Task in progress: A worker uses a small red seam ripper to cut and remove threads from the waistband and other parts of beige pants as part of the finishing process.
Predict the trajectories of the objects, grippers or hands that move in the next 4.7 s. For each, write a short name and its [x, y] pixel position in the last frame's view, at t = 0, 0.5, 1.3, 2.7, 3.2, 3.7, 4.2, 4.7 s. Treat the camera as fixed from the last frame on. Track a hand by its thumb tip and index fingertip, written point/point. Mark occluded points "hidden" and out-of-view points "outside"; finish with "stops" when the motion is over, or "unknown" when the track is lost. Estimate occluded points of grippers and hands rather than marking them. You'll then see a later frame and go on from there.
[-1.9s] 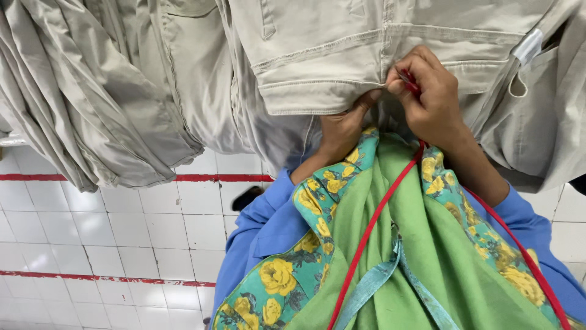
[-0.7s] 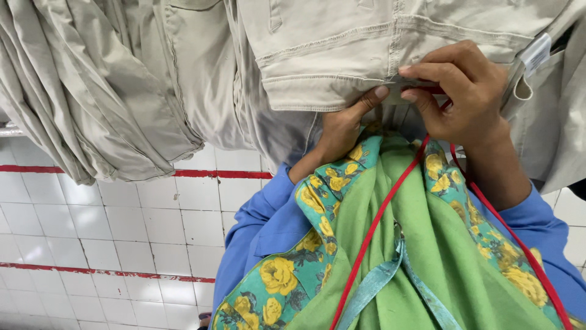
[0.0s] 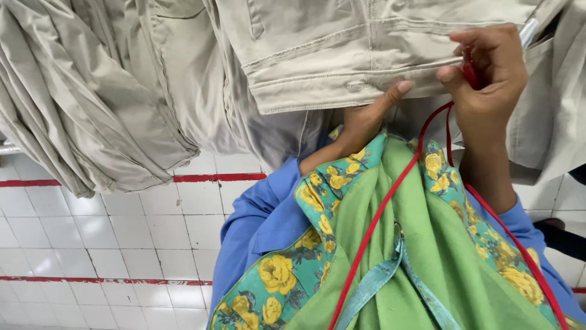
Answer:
red thread snips: [470, 68] [434, 80] [436, 82] [522, 71] [549, 81] [516, 95] [556, 111] [544, 89]
beige pants: [375, 48] [373, 49] [369, 49] [346, 28] [343, 26] [341, 30] [346, 29] [359, 28]
left hand: [406, 90]/[398, 70] [402, 91]/[404, 74] [398, 89]/[399, 70] [462, 113]/[458, 92] [469, 83]/[469, 77] [464, 96]/[472, 81] [483, 90]/[485, 77] [396, 151]/[410, 135]
right hand: [446, 63]/[455, 45] [423, 70]/[419, 66] [418, 88]/[426, 69] [501, 69]/[505, 63] [525, 66]/[533, 64] [507, 73]/[508, 72] [538, 104]/[529, 97] [532, 83]/[546, 62]

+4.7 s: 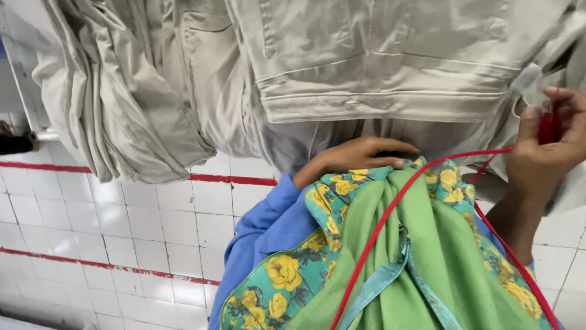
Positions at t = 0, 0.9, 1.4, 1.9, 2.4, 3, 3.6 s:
red thread snips: [548, 124] [516, 168] [502, 188] [489, 195] [427, 187] [423, 187] [455, 183]
beige pants: [375, 53] [388, 107] [383, 125] [378, 138] [378, 145] [379, 151] [379, 149]
left hand: [401, 169]/[417, 155] [251, 170]/[240, 169] [297, 185]/[284, 178] [369, 214]/[381, 201] [374, 184]/[379, 181] [366, 194]/[379, 186] [365, 197]/[375, 187]
right hand: [537, 117]/[550, 98] [585, 130]/outside [506, 202]/[484, 171] [493, 211]/[478, 182] [421, 192]/[418, 175] [410, 191]/[413, 177] [448, 190]/[449, 172]

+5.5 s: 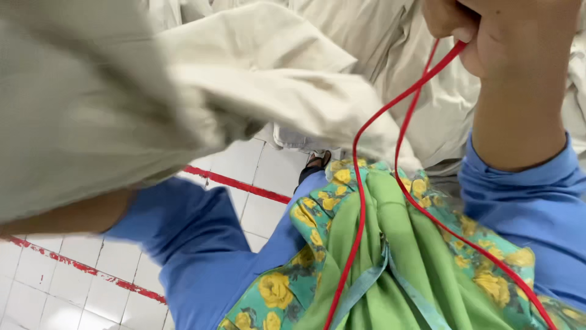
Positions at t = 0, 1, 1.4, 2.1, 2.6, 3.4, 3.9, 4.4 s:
red thread snips: hidden [481, 28] [522, 58] outside outside outside outside outside
beige pants: [119, 101] outside outside stops
beige pants: hidden [467, 8] [467, 8] outside outside outside outside hidden
left hand: [61, 60]/[31, 32] outside outside outside outside outside outside unknown

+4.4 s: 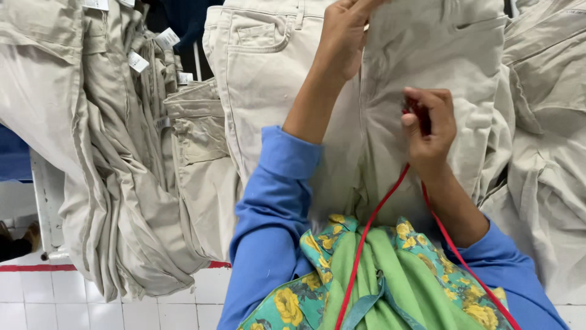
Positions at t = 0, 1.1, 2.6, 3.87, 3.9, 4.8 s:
red thread snips: [414, 111] [422, 243] [466, 257] [392, 268] [392, 268] [377, 261]
right hand: [408, 121]/[411, 98] [409, 253]/[423, 231] [424, 279]/[458, 222] [383, 254]/[373, 249] [380, 266]/[374, 244] [370, 262]/[364, 248]

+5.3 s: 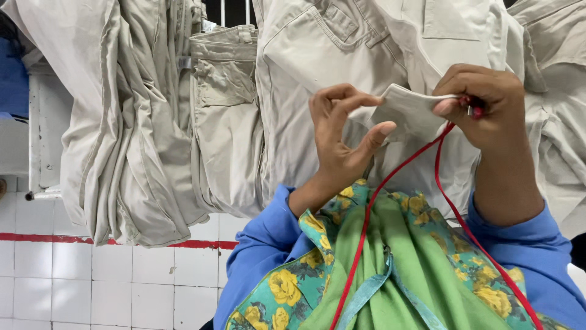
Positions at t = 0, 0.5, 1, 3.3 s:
red thread snips: [472, 106] [467, 106] [427, 131] [351, 79]
beige pants: [385, 82] [379, 82] [382, 98] [386, 51]
left hand: [389, 129]/[379, 101] [383, 102]/[393, 102] [317, 182]/[316, 175] outside
right hand: [430, 111]/[436, 115] [430, 78]/[439, 77] [406, 130]/[407, 125] [370, 76]/[348, 59]

